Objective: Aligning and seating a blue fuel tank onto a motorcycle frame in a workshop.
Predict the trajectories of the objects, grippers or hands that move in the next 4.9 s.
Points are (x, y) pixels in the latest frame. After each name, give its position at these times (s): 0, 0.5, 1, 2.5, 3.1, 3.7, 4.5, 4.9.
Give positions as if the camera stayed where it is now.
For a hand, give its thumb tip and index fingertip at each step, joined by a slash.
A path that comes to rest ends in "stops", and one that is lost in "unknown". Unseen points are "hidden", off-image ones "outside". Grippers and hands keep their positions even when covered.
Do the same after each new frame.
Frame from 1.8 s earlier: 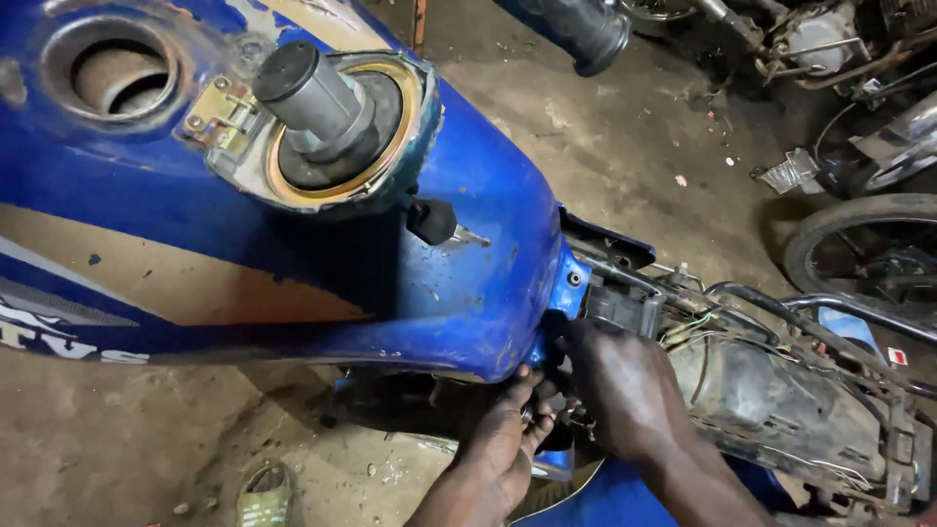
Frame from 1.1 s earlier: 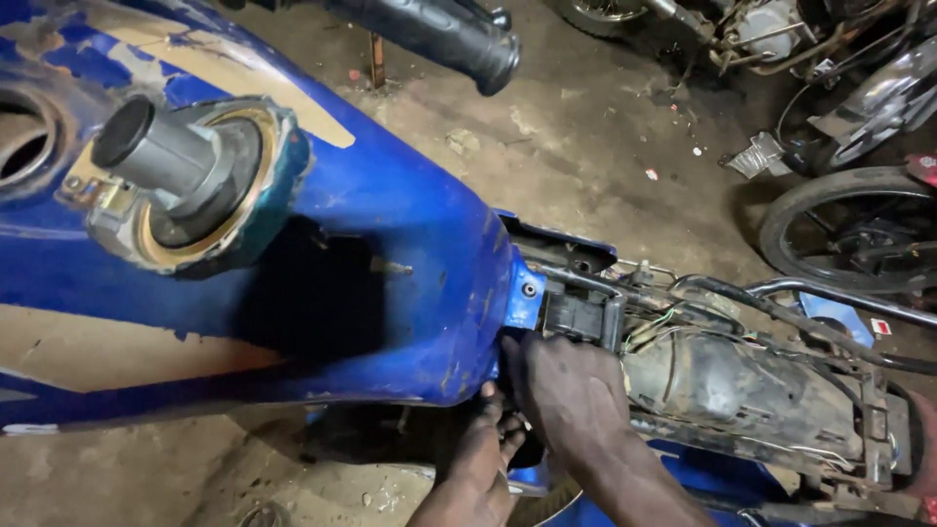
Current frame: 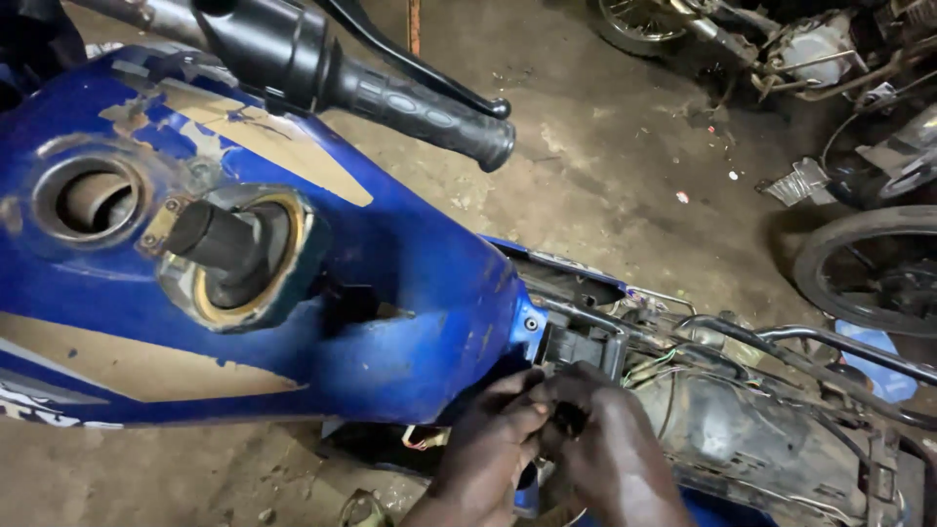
blue fuel tank: (234, 278) (234, 278) (234, 278) (233, 276) (243, 280) (235, 255) (232, 259) (236, 263)
metal bolt with washer: (538, 382) (540, 311) (530, 314) hidden hidden hidden hidden hidden
left hand: (544, 405)/(555, 376) (533, 397)/(522, 343) (538, 420)/(530, 347) (494, 277)/(480, 248) (494, 280)/(477, 254) (488, 292)/(476, 243) (496, 291)/(476, 257) (510, 289)/(476, 247)
right hand: (544, 425)/(526, 402) (547, 336)/(547, 325) (535, 324)/(534, 315) (533, 322)/(541, 316) (519, 315)/(542, 338) (518, 325)/(536, 321) (523, 310)/(549, 336) (533, 334)/(535, 320)

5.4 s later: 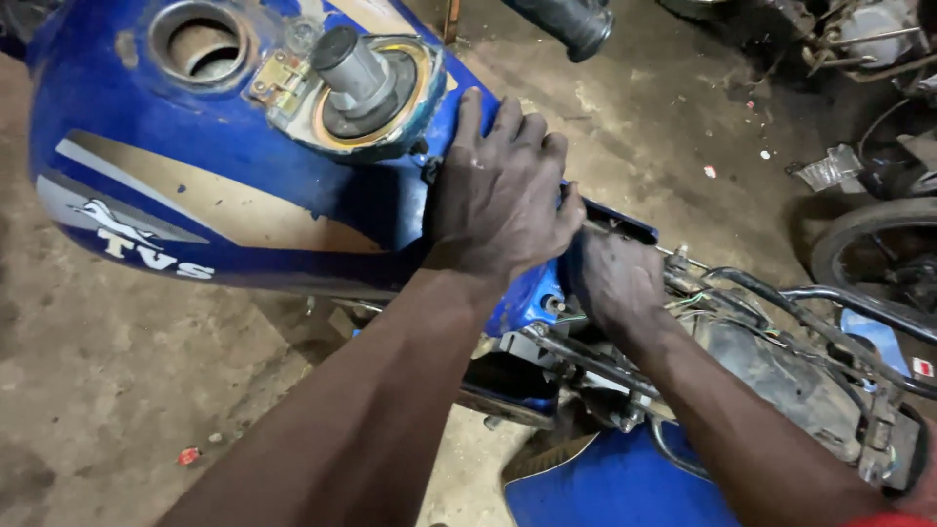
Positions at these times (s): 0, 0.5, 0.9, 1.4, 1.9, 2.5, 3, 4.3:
blue fuel tank: (293, 154) (292, 156) (296, 150) (294, 147) (291, 144) (293, 143) (299, 140) (335, 175)
left hand: (582, 186)/(546, 142) (579, 191)/(540, 145) (580, 191)/(541, 154) (581, 188)/(542, 149) (581, 190)/(548, 147) (580, 190)/(544, 147) (580, 188)/(549, 143) (546, 340)/(560, 340)
right hand: (580, 251)/(580, 252) (565, 245)/(575, 251) (579, 260)/(584, 269) (580, 264)/(584, 247) (569, 259)/(583, 255) (573, 250)/(578, 270) (547, 332)/(569, 310) (556, 304)/(552, 294)

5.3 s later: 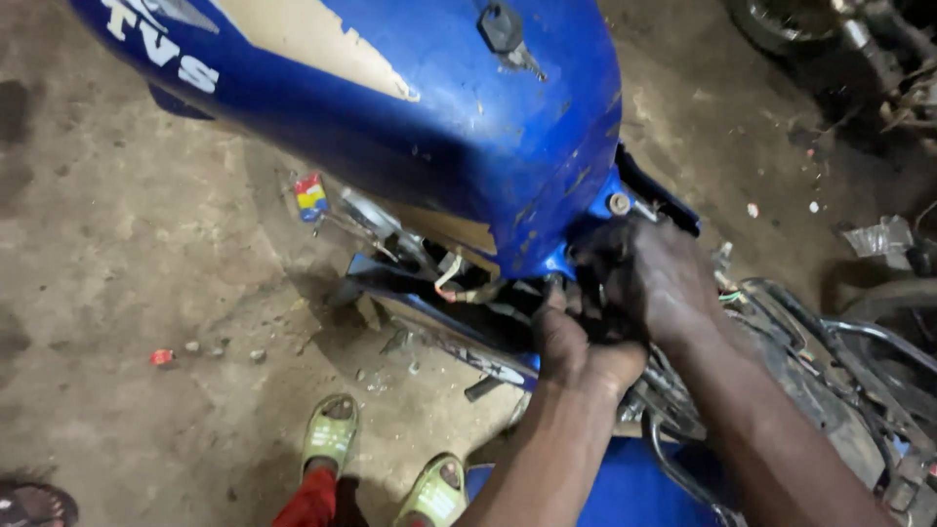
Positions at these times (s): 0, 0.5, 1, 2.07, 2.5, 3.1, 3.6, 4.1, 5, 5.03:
metal bolt with washer: (572, 255) (565, 264) (568, 260) hidden hidden (582, 261) (577, 277) (584, 269) (576, 257) (576, 253)
left hand: (560, 270)/(586, 271) (554, 282)/(567, 287) (559, 274)/(575, 269) (573, 285)/(576, 271) (548, 312)/(558, 272) (554, 324)/(581, 260) (551, 301)/(573, 260) (557, 279)/(564, 260) (553, 290)/(551, 267) (552, 294)/(551, 269)
right hand: (586, 266)/(578, 254) (576, 261)/(562, 251) (575, 257)/(568, 248) (578, 290)/(565, 264) (573, 262)/(569, 258) (591, 270)/(591, 269) (585, 292)/(591, 287) (589, 280)/(597, 277) (585, 267)/(587, 261) (586, 265)/(585, 261)

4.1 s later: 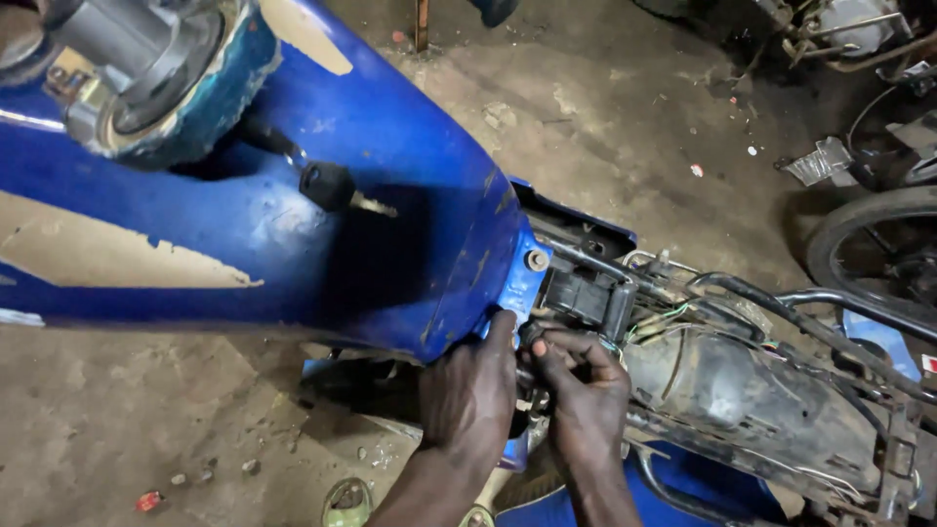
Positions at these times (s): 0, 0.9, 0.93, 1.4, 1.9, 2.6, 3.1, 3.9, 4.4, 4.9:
blue fuel tank: (220, 183) (220, 183) (220, 183) (220, 183) (220, 183) (220, 183) (220, 183) (247, 203) (262, 194) (173, 231)
left hand: (506, 352)/(508, 330) (508, 358)/(500, 333) (509, 360)/(502, 333) (503, 369)/(506, 347) (503, 367)/(512, 340) (512, 389)/(506, 370) (446, 388)/(483, 365) (388, 341)/(410, 329) (414, 358)/(429, 365) (362, 394)/(390, 401)
right hand: (538, 345)/(545, 340) (527, 339)/(527, 332) (527, 338)/(525, 335) (519, 360)/(522, 348) (512, 357)/(518, 348) (532, 358)/(536, 362) (528, 356)/(519, 359) (528, 353)/(510, 339) (516, 332)/(518, 331) (509, 325)/(529, 364)

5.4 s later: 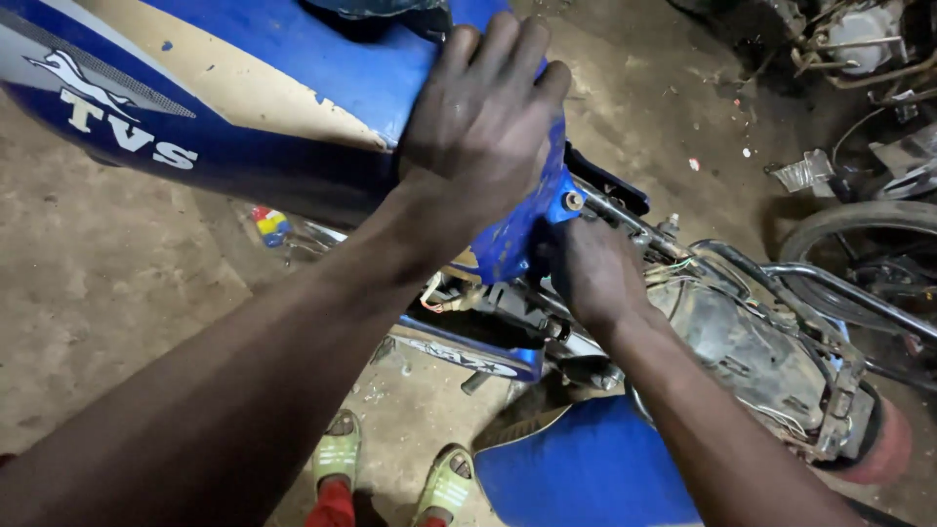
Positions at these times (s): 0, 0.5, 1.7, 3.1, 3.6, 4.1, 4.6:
blue fuel tank: (315, 88) (297, 67) (299, 54) (320, 51) (311, 44) (313, 42) (318, 39)
metal bolt with washer: hidden (548, 253) (542, 242) hidden hidden (549, 248) (568, 254)
left hand: (538, 119)/(546, 74) (532, 100)/(544, 63) (531, 120)/(535, 95) (534, 121)/(536, 89) (531, 122)/(536, 89) (529, 122)/(534, 90) (526, 115)/(537, 82)
right hand: (543, 248)/(564, 275) (552, 259)/(537, 246) (544, 236)/(546, 262) (538, 239)/(555, 268) (539, 240)/(561, 253) (557, 244)/(564, 235) (582, 258)/(575, 246)

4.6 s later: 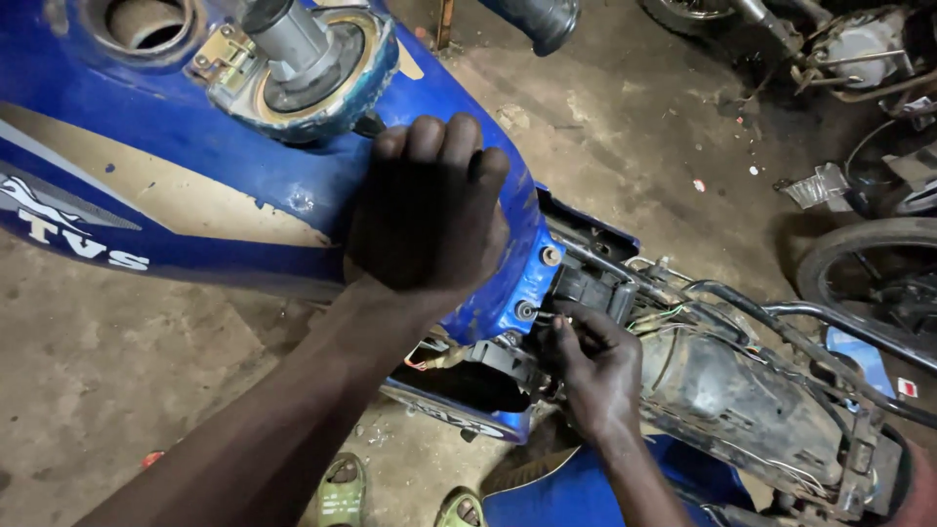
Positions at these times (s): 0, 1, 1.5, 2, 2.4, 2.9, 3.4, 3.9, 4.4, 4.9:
blue fuel tank: (256, 149) (302, 111) (318, 127) (279, 162) (285, 163) (292, 167) (289, 169) (272, 164) (260, 152) (263, 149)
metal bolt with washer: (545, 316) (558, 311) (562, 304) (558, 302) (547, 304) (543, 302) (530, 304) (527, 308) (524, 312) hidden
left hand: (477, 199)/(483, 170) (494, 201)/(481, 183) (511, 228)/(488, 202) (303, 304)/(335, 325) (284, 258)/(309, 224) (306, 268)/(312, 253) (321, 284)/(320, 279) (391, 370)/(409, 377) (474, 208)/(443, 199) (462, 192)/(434, 191)
right hand: (558, 321)/(552, 307) (564, 315)/(564, 309) (560, 318)/(567, 311) (560, 307)/(563, 311) (553, 308)/(555, 310) (550, 304)/(550, 306) (540, 326)/(533, 306) (529, 330)/(522, 299) (545, 332)/(528, 311) (550, 328)/(535, 320)

